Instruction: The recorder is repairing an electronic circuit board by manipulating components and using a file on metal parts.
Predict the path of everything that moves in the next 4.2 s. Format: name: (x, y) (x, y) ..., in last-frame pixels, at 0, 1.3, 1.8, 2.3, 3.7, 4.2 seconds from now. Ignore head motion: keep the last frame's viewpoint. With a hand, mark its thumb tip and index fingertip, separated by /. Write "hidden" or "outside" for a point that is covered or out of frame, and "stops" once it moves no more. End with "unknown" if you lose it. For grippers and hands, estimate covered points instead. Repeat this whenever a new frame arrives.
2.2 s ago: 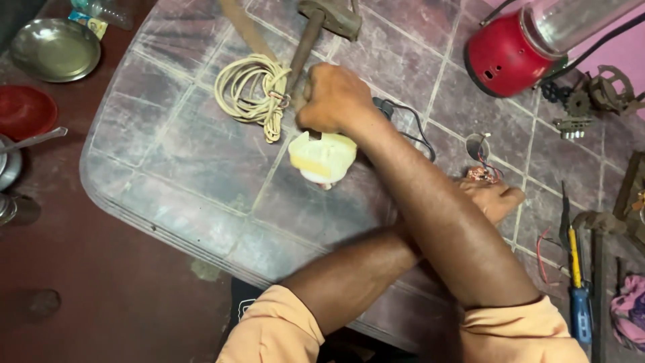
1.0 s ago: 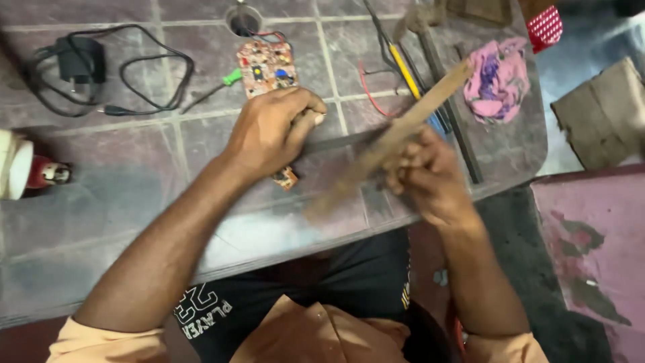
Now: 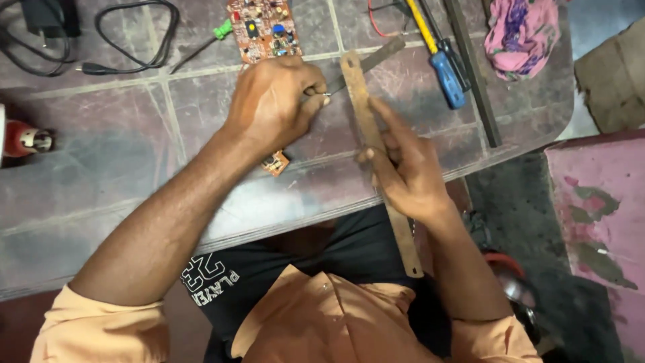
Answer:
rusty flat hacksaw blade: (382, 165) (372, 167) (374, 167) (373, 164) (359, 148) (368, 154)
dark flat metal file: (348, 75) (363, 69) stops
left hand: (319, 96)/(318, 86) (314, 94)/(316, 91) (315, 94)/(309, 96) (314, 100)/(307, 97) (314, 100)/(313, 99) (315, 101)/(312, 99)
right hand: (369, 151)/(374, 97) (360, 151)/(352, 105) (362, 145)/(347, 97) (361, 141)/(349, 95) (348, 124)/(336, 72) (357, 133)/(345, 79)

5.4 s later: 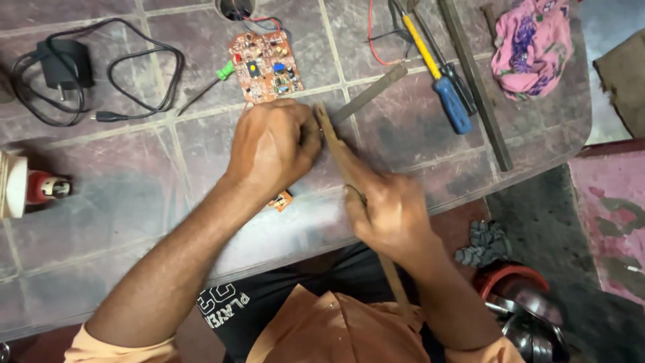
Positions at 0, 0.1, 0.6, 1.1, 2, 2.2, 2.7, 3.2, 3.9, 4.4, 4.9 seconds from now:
rusty flat hacksaw blade: (365, 214) (369, 208) (369, 196) (385, 213) (373, 215) (373, 214) (368, 217) (368, 204) (376, 221) (375, 207) (366, 202)
left hand: (314, 128)/(304, 131) (314, 131)/(307, 131) (316, 129)/(310, 131) (309, 132)/(313, 130) (312, 126)/(311, 123) (314, 126)/(308, 130) (319, 136)/(316, 128) (319, 136)/(316, 135) stops
right hand: (355, 190)/(333, 137) (357, 180)/(344, 125) (359, 171)/(350, 120) (373, 191)/(374, 136) (362, 191)/(355, 138) (361, 192)/(355, 138) (359, 192)/(350, 137) (359, 180)/(344, 131) (367, 196)/(349, 144) (369, 188)/(349, 134) (361, 184)/(348, 134)

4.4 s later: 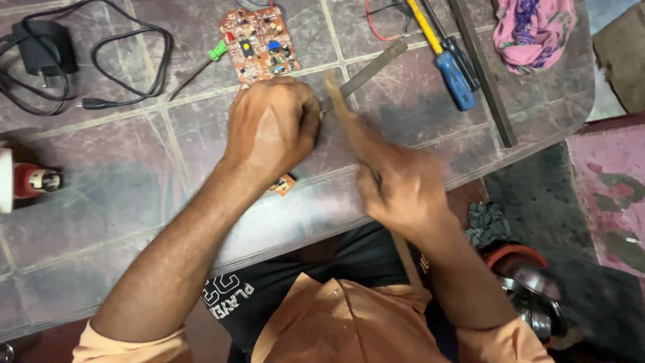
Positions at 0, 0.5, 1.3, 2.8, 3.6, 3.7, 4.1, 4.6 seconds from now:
rusty flat hacksaw blade: (375, 185) (365, 179) (358, 65) hidden hidden hidden hidden hidden
tiny metal electronic component: (322, 113) (321, 114) (298, 51) (270, 59) (268, 46) (270, 46) (269, 50) (276, 50)
left hand: (312, 114)/(309, 117) (309, 112)/(310, 114) (293, 66)/(292, 46) (257, 64)/(259, 58) (260, 56)/(253, 48) (255, 58)/(256, 48) (252, 57)/(256, 54) (266, 57)/(261, 51)
right hand: (368, 166)/(347, 110) (360, 162)/(346, 109) (355, 45)/(351, 9) (276, 57)/(277, 50) (276, 41)/(272, 34) (279, 43)/(274, 32) (278, 42)/(268, 34) (284, 43)/(274, 33)

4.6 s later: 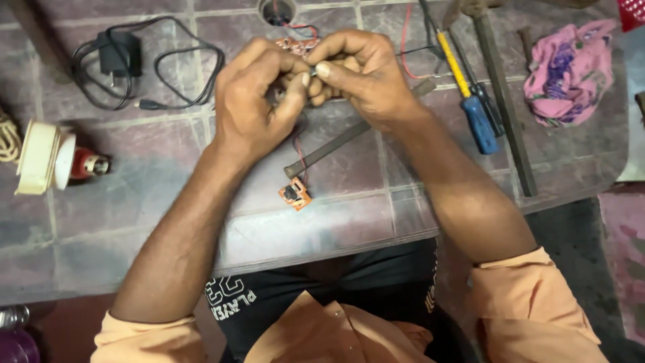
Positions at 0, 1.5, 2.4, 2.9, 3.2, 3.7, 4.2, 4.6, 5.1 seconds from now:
tiny metal electronic component: (312, 72) (311, 73) (317, 69) (315, 73) (315, 76) (316, 81) (316, 77) (312, 81) (319, 60)
left hand: (302, 77)/(300, 70) (302, 77)/(295, 75) (293, 70)/(288, 64) (309, 77)/(300, 76) (309, 78)/(298, 79) (310, 84)/(298, 85) (308, 78)/(297, 79) (305, 84)/(296, 83) (289, 66)/(287, 64)
right hand: (320, 67)/(313, 58) (322, 69)/(313, 63) (325, 69)/(323, 63) (323, 77)/(328, 72) (320, 80)/(326, 75) (322, 84)/(327, 77) (323, 82)/(327, 75) (321, 85)/(327, 79) (324, 66)/(326, 54)

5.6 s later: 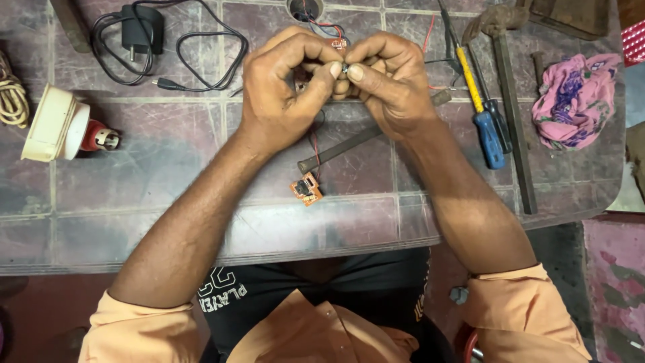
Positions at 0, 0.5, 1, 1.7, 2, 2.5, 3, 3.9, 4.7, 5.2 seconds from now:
tiny metal electronic component: (345, 68) (344, 71) (340, 75) (340, 77) (340, 76) (351, 58) (346, 67) (368, 41) hidden hidden
large orange and green circuit board: (337, 47) (337, 47) (337, 47) (337, 47) (337, 47) (337, 47) (337, 47) (337, 47) (337, 47) (312, 67)
left hand: (332, 65)/(334, 62) (332, 67)/(332, 67) (331, 74)/(325, 73) (331, 74)/(326, 77) (330, 73)/(328, 77) (332, 64)/(330, 59) (341, 70)/(334, 65) (303, 39)/(297, 23) (281, 51)/(271, 39) (291, 71)/(273, 44)
right hand: (355, 66)/(352, 58) (355, 69)/(350, 61) (348, 74)/(348, 65) (347, 78)/(346, 70) (348, 77)/(345, 69) (355, 63)/(357, 50) (351, 73)/(354, 62) (372, 41)/(376, 24) outside (335, 77)/(334, 54)

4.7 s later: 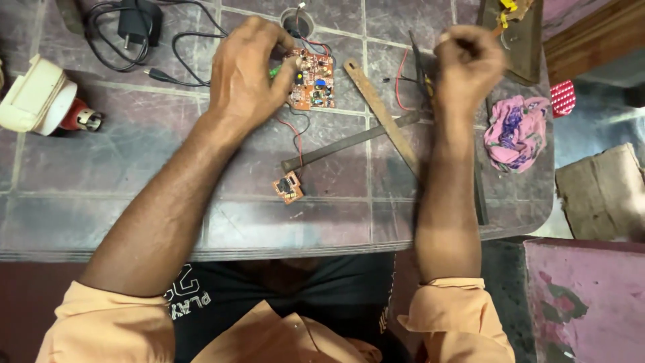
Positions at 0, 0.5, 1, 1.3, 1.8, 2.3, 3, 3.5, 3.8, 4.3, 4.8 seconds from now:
large orange and green circuit board: (311, 81) (315, 79) (332, 66) (334, 59) (345, 72) (347, 86) (346, 85) (347, 82) stops
left hand: (291, 60)/(284, 48) (295, 79)/(282, 54) (315, 71)/(313, 29) (307, 65)/(305, 21) (337, 99)/(337, 87) (304, 57)/(307, 54) (306, 67)/(317, 70) (307, 68)/(317, 71) (327, 94)/(322, 69) (314, 83)/(318, 66) (316, 86)/(320, 66)
right hand: (447, 38)/(451, 31) (333, 90)/(334, 71) (337, 83)/(358, 36) (374, 61)/(373, 18) (380, 49)/(349, 57) (373, 73)/(351, 59) (372, 72)/(352, 57) (372, 70)/(351, 53) (373, 69)/(352, 52) (373, 68)/(352, 48) (370, 65)/(352, 46)

